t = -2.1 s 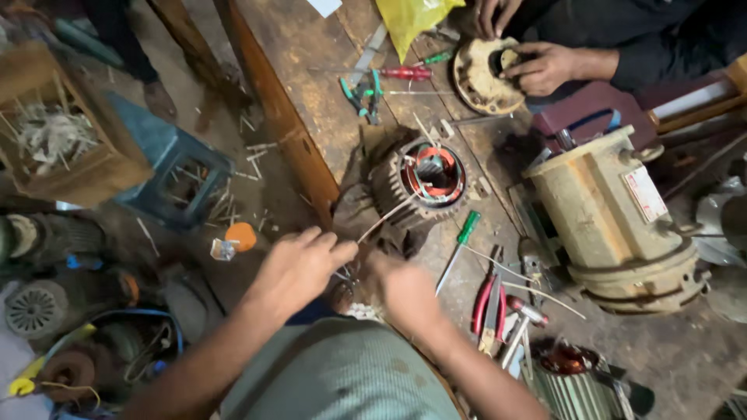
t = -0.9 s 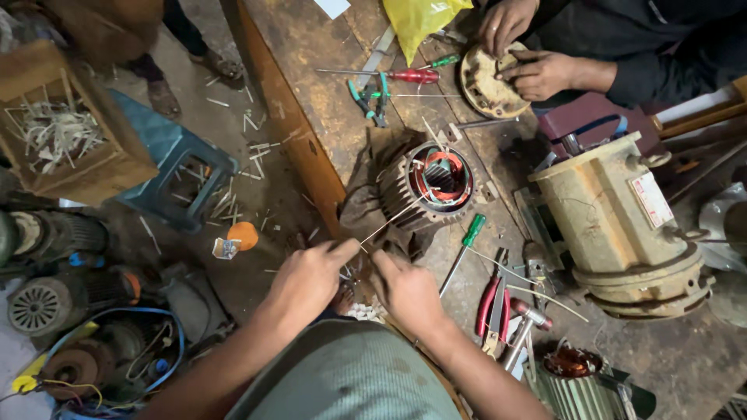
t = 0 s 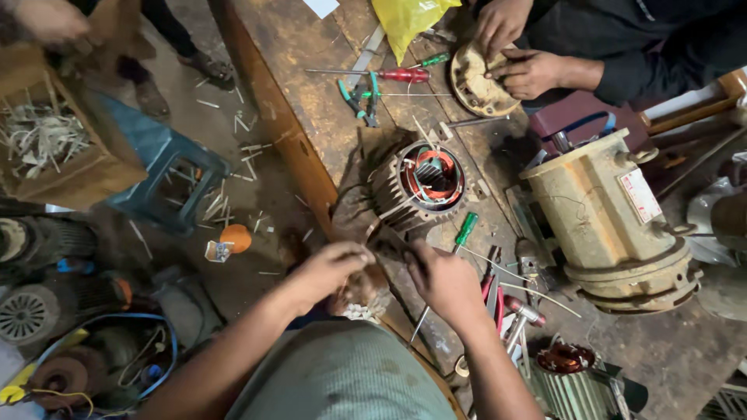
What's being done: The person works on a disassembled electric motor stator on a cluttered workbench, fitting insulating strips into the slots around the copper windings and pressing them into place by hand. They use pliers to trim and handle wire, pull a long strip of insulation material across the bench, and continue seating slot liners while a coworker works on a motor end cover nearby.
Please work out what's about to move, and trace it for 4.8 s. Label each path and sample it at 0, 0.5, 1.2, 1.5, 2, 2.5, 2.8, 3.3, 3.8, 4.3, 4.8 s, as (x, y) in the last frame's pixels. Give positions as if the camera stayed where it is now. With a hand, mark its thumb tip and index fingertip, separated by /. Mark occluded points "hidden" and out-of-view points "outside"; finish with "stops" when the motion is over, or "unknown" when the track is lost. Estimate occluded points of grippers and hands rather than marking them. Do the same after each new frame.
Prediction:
left hand: (365, 257)/(365, 259) (333, 273)/(348, 251) (351, 320)/(354, 297) (304, 324)/(323, 292) (292, 346)/(301, 313) (292, 331)/(292, 319) (290, 321)/(301, 302) (291, 347)/(299, 307) (345, 289)/(348, 269) (295, 264)/(311, 252) (330, 269)/(334, 260)
right hand: (411, 259)/(419, 251) (375, 271)/(379, 248) (385, 281)/(390, 265) (361, 305)/(363, 277) (336, 319)/(340, 299) (326, 336)/(329, 312) (369, 293)/(377, 283) (347, 301)/(356, 279) (375, 262)/(381, 248) (346, 273)/(350, 253) (386, 253)/(395, 244)

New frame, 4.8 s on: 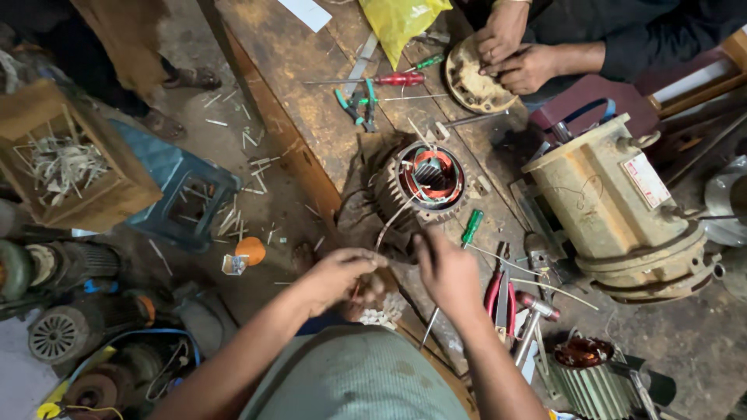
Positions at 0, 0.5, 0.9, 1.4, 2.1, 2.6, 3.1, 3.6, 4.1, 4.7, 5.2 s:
finned motor stator with copper windings: (424, 182) (424, 182) (424, 182) (424, 182) (424, 182) (424, 182) (446, 247) (425, 223) (420, 217) stops
short flat metal blade: (374, 239) (376, 236) (379, 233) (379, 254) (379, 283) (538, 325) (486, 350) stops
left hand: (367, 259)/(370, 251) (333, 284)/(352, 260) (332, 287)/(340, 268) (347, 250)/(359, 232) (319, 254)/(306, 250) (389, 173)/(392, 165) (444, 182)/(447, 162) (357, 238)/(349, 200) (335, 259)/(325, 228) (410, 258)/(417, 250) (413, 281)/(430, 272)
right hand: (417, 241)/(424, 233) (376, 275)/(381, 255) (378, 260)/(389, 259) (392, 250)/(402, 246) (391, 302)/(398, 296) (521, 333)/(543, 327) (398, 332)/(451, 319) (433, 280)/(470, 228) (514, 296)/(493, 272) (421, 302)/(431, 291) (404, 310)/(406, 300)

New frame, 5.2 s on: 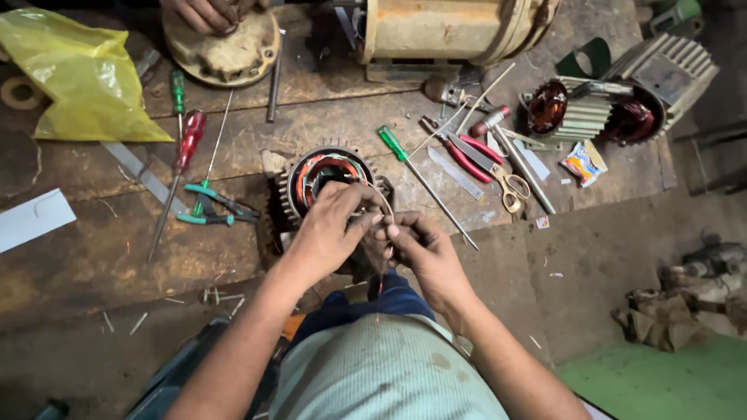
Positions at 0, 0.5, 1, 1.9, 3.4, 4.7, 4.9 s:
left hand: (376, 218)/(375, 199) (379, 218)/(387, 192) (378, 216)/(386, 183) (378, 211)/(374, 186) (372, 216)/(365, 194) (373, 214)/(376, 199) (373, 214)/(375, 198)
right hand: (394, 233)/(387, 225) (385, 233)/(384, 229) (386, 231)/(388, 230) (393, 254)/(387, 229) (383, 225)/(388, 225) (400, 250)/(397, 222) (387, 239)/(386, 212)

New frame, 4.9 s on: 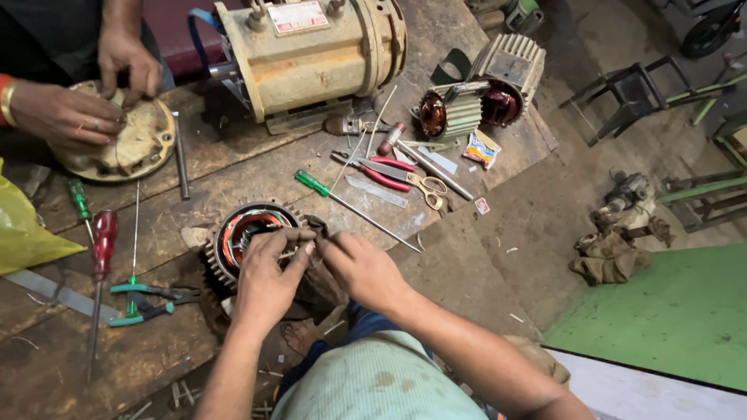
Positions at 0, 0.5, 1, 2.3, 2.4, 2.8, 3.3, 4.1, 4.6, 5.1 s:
red-handled pliers: (376, 170) (376, 170) (376, 170) (376, 170) (376, 170) (376, 170) (356, 172) (416, 146) (367, 235) (321, 265)
left hand: (310, 250)/(307, 235) (309, 250)/(307, 235) (307, 249)/(307, 235) (310, 246)/(309, 234) (311, 248)/(309, 237) (303, 259)/(296, 245) (285, 315)/(274, 308) (314, 272)/(302, 276) (301, 290)/(293, 287) (298, 294)/(290, 290)
right hand: (332, 267)/(322, 244) (326, 266)/(325, 247) (333, 264)/(329, 247) (343, 248)/(337, 265) (350, 261)/(355, 259) (379, 200)/(386, 182) (358, 185)/(364, 168) (474, 170)/(431, 166) (388, 253)/(367, 244) (353, 280)/(342, 268)

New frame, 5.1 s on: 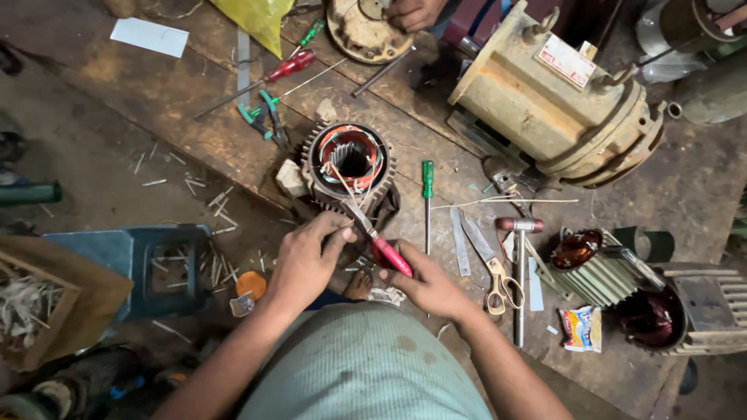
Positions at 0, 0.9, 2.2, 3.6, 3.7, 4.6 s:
red-handled pliers: (379, 241) (375, 238) (398, 296) (376, 284) (376, 284) (386, 277)
left hand: (346, 231)/(345, 224) (335, 233)/(346, 220) (374, 207)/(374, 194) (410, 215)/(403, 202) (407, 219)/(401, 205) (403, 219)/(396, 207)
right hand: (383, 277)/(387, 261) (377, 269)/(383, 259) (384, 319)/(399, 325) (376, 304)/(394, 300) (377, 309)/(387, 318) (372, 294)/(388, 299)

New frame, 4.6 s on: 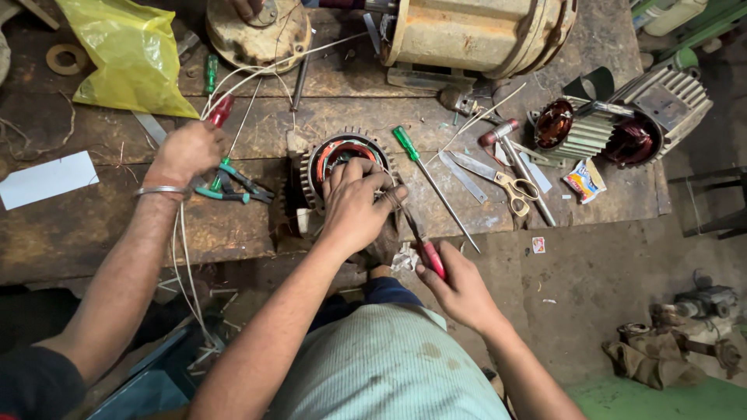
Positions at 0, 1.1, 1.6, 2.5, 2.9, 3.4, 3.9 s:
red-handled pliers: (425, 247) (431, 274) (421, 245) (446, 182) (459, 182) stops
left hand: (406, 192)/(389, 185) (403, 198)/(387, 189) (396, 197)/(380, 194) (374, 220)/(365, 197) (372, 217)/(359, 209) (367, 211)/(363, 203) (366, 210)/(362, 205)
right hand: (420, 268)/(434, 263) (423, 258)/(426, 257) (419, 262)/(433, 253) (450, 206)/(462, 190) (403, 204)/(387, 183) (377, 203)/(369, 194) (382, 194)/(379, 193)

